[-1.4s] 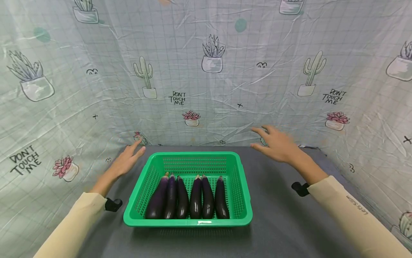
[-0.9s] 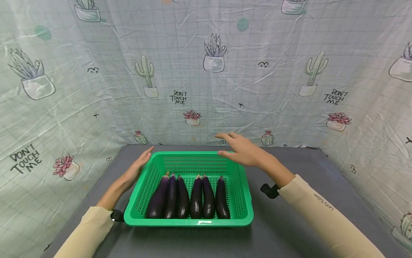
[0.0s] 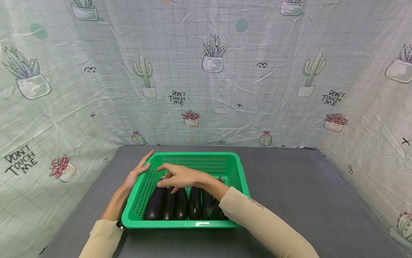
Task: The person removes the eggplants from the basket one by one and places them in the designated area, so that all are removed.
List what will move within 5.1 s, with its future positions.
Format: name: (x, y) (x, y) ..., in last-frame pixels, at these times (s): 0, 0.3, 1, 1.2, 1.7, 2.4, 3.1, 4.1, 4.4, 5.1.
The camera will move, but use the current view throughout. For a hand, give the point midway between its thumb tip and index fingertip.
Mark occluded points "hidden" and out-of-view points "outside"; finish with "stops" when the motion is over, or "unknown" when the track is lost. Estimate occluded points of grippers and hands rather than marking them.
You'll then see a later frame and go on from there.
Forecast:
thick purple eggplant: (156, 201) (156, 201) (156, 200) (155, 200) (155, 193) (158, 182) (168, 173) (208, 158) (221, 156) (252, 158)
right hand: (155, 178) (154, 184) (149, 191) (148, 192) (147, 185) (150, 174) (160, 166) (201, 152) (216, 148) (248, 150)

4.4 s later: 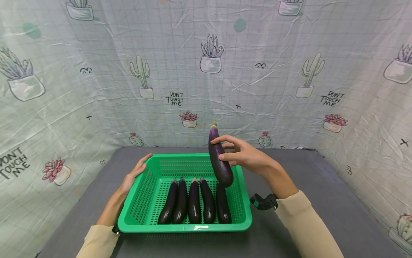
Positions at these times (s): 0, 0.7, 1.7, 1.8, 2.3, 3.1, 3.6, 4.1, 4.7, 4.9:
thick purple eggplant: (220, 158) (251, 159) (257, 166) (256, 167) (257, 172) (256, 174) stops
right hand: (214, 150) (247, 152) (253, 161) (253, 162) (253, 166) stops

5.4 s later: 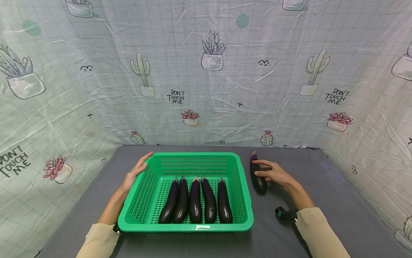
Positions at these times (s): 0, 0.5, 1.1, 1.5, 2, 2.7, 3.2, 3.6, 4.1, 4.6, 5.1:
right hand: (253, 167) (252, 167) (253, 167) (253, 167) (253, 167) (253, 167) (253, 168) (254, 168) (258, 163) (259, 155) (245, 149)

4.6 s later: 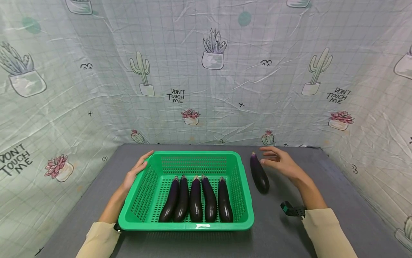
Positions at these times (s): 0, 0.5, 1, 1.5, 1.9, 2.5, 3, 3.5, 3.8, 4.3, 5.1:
slender purple eggplant: (171, 201) (171, 201) (171, 201) (171, 201) (171, 201) (170, 200) (168, 201) (168, 201) (168, 200) (165, 197) (167, 181)
right hand: (259, 155) (246, 148) (205, 142) (175, 159) (168, 172) (161, 183) (156, 195) (157, 199) (158, 197) (156, 193) (159, 177)

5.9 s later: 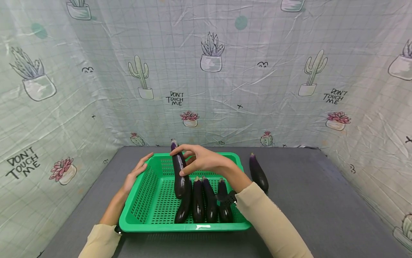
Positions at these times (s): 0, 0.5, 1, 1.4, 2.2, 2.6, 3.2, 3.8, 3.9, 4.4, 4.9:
slender purple eggplant: (180, 170) (193, 161) (214, 156) (232, 155) (263, 160) (269, 165) (274, 168) (273, 170) (273, 170) (272, 171) (270, 171)
right hand: (173, 166) (188, 157) (210, 152) (228, 150) (260, 154) (265, 158) (270, 163) (271, 164) (271, 164) (269, 163) (268, 166)

